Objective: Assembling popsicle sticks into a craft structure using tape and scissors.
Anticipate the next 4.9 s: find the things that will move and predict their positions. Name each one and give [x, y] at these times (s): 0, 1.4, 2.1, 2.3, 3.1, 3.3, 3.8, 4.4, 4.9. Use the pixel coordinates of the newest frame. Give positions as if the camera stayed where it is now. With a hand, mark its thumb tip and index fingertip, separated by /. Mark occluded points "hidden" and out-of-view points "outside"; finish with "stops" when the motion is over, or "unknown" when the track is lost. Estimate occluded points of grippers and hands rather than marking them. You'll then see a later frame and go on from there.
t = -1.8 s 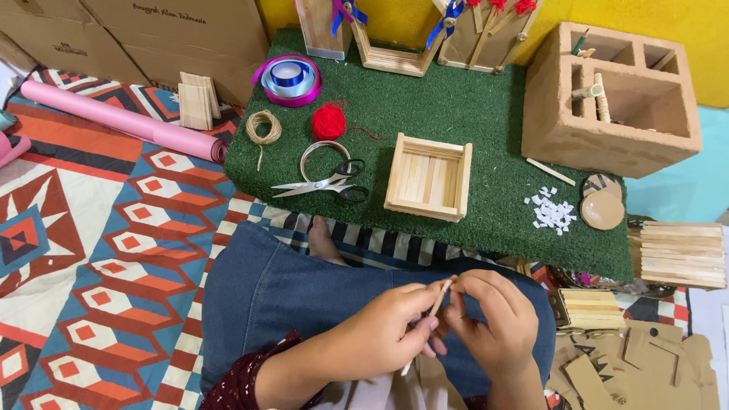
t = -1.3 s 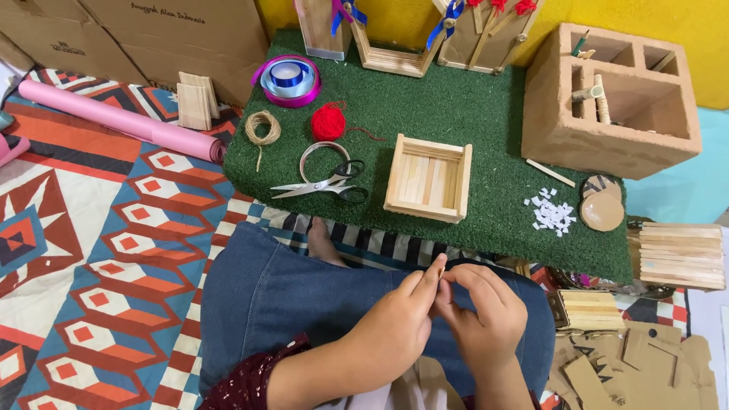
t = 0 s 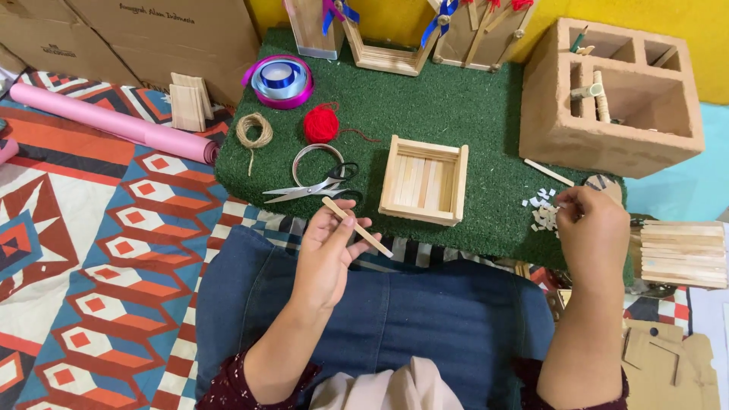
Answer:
wooden popsicle stick: [358, 227] [389, 258] [386, 246] [390, 250] [393, 274] [395, 278] [392, 275] [399, 298] [390, 310]
left hand: [350, 220]/[353, 202] [421, 267]/[425, 263] [412, 263]/[413, 256] [419, 267]/[419, 259] [424, 276]/[427, 270] [426, 279]/[428, 271] [424, 280]/[425, 275] [420, 286]/[426, 279] [418, 290]/[421, 288]
right hand: [571, 212]/[562, 201] [435, 274]/[433, 268] [440, 280]/[441, 264] [432, 278]/[439, 268] [440, 277]/[443, 270] [441, 278]/[442, 277] [437, 277]/[443, 276] [435, 278]/[437, 272] [444, 281]/[451, 283]

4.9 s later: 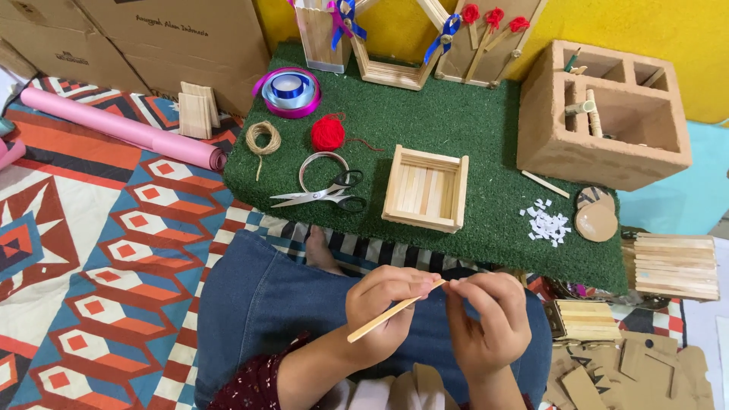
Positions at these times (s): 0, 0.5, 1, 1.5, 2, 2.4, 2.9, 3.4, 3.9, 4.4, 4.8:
wooden popsicle stick: [396, 310] [401, 326] [400, 331] [402, 333] [403, 335] [403, 332] [398, 301] [390, 262] [399, 272] [406, 270] [405, 264]
left hand: [424, 290]/[428, 288] [436, 304]/[434, 301] [436, 305]/[434, 304] [437, 308]/[435, 307] [438, 307]/[435, 308] [438, 308]/[436, 307] [434, 294]/[434, 288] [421, 275]/[420, 269] [424, 277]/[423, 273] stops
right hand: [448, 283]/[455, 284] [451, 293]/[452, 299] [451, 296]/[451, 299] [453, 297]/[455, 306] [452, 300]/[452, 308] [453, 299]/[453, 303] [447, 287]/[453, 284] [430, 280]/[431, 266] [430, 283]/[434, 270] [426, 284]/[431, 267] [432, 289]/[431, 271]

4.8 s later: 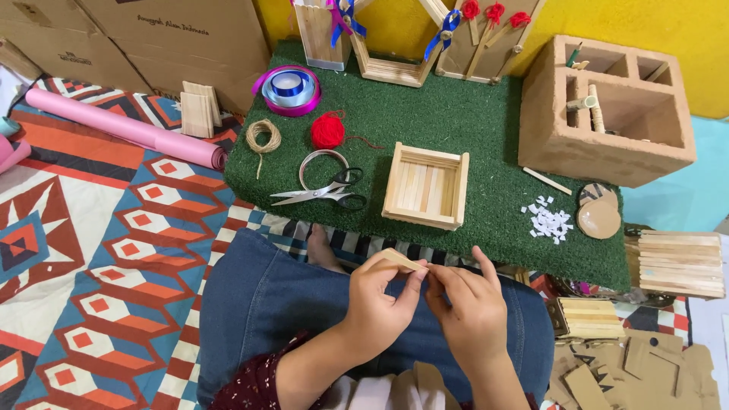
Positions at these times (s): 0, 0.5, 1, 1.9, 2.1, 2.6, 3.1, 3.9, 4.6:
wooden popsicle stick: [403, 261] [405, 263] [401, 263] [411, 289] [399, 275] [407, 287] [398, 275] [393, 258] [415, 219]
left hand: [422, 274]/[421, 270] [423, 276]/[422, 271] [425, 275]/[421, 269] [430, 283]/[428, 274] [427, 277]/[426, 273] [429, 280]/[425, 276] [428, 279]/[427, 273] [420, 270]/[418, 260] [389, 214]/[409, 205]
right hand: [431, 286]/[430, 267] [433, 285]/[432, 270] [435, 279]/[437, 268] [433, 276]/[442, 266] [440, 278]/[446, 269] [433, 280]/[440, 267] [445, 279]/[450, 270] [473, 262]/[471, 258] [567, 228]/[559, 206]

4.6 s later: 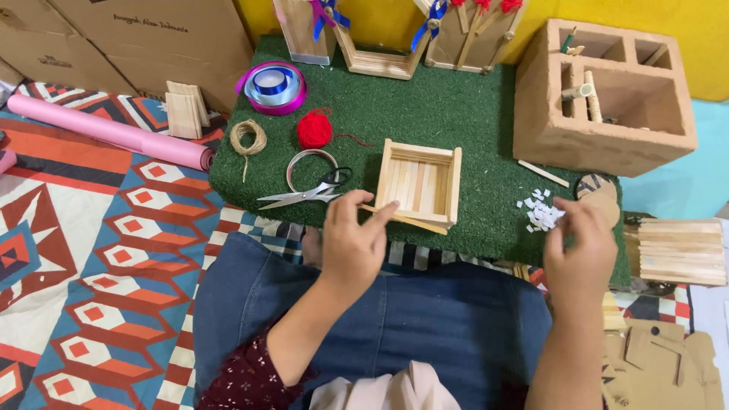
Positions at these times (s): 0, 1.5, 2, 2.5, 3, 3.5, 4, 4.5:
left hand: [378, 216]/[397, 206] [380, 211]/[388, 209] [378, 211]/[386, 207] [378, 212]/[385, 206] [375, 213]/[385, 207] [374, 212]/[383, 202] [363, 219]/[384, 208] [371, 226]/[389, 206]
right hand: [560, 225]/[552, 203] [450, 231]/[450, 218] [455, 228]/[453, 219] [456, 227]/[456, 219] [457, 227]/[455, 219] [454, 227]/[458, 212] [451, 225]/[451, 218] [448, 229]/[447, 219]

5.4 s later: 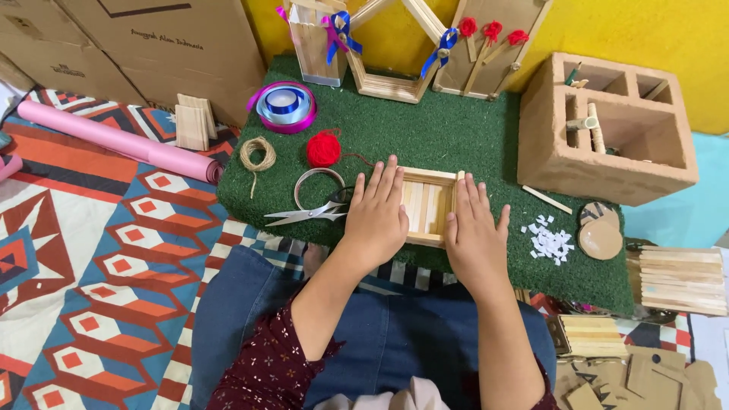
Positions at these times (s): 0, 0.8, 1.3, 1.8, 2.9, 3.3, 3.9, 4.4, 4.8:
square popsicle stick box: [427, 207] [427, 209] [425, 197] [451, 181] [451, 181] [451, 181] [451, 181] [451, 181] [451, 163]
flat popsicle stick panel: [596, 129] [596, 129] [596, 129] [596, 129] [604, 127] [646, 121] [596, 230] [400, 236] [397, 239]
left hand: [398, 209]/[400, 168] [409, 204]/[401, 158] [322, 235]/[291, 209] [318, 218]/[317, 206] [437, 333]/[438, 312] [436, 332]/[437, 315] [428, 331]/[449, 322] [378, 228]/[389, 210] [376, 230]/[387, 214]
right hand: [452, 213]/[460, 181] [452, 211]/[462, 180] [430, 239]/[452, 201] [458, 229]/[495, 199] [595, 141]/[605, 143] [670, 123]/[664, 133] [616, 295]/[620, 268] [446, 268]/[475, 233] [460, 204]/[475, 187]

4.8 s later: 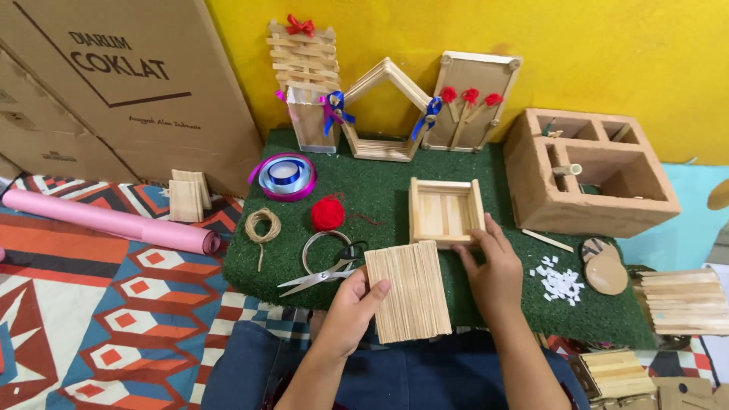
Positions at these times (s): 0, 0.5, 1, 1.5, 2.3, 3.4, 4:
square popsicle stick box: [447, 213] [460, 192] stops
flat popsicle stick panel: [408, 292] [410, 283] [442, 278] [432, 278] [434, 277] [428, 273] [428, 270]
left hand: [386, 285]/[393, 267] [392, 293]/[392, 266] [434, 342]/[426, 270] [418, 317]/[417, 274] [419, 314]/[419, 276] [405, 314]/[413, 281] [410, 314]/[404, 275]
right hand: [461, 250]/[473, 234] [477, 253]/[486, 228] [447, 323]/[453, 285] [447, 318]/[444, 285] [445, 322]/[455, 278] [458, 314]/[446, 285] [450, 316]/[462, 276]

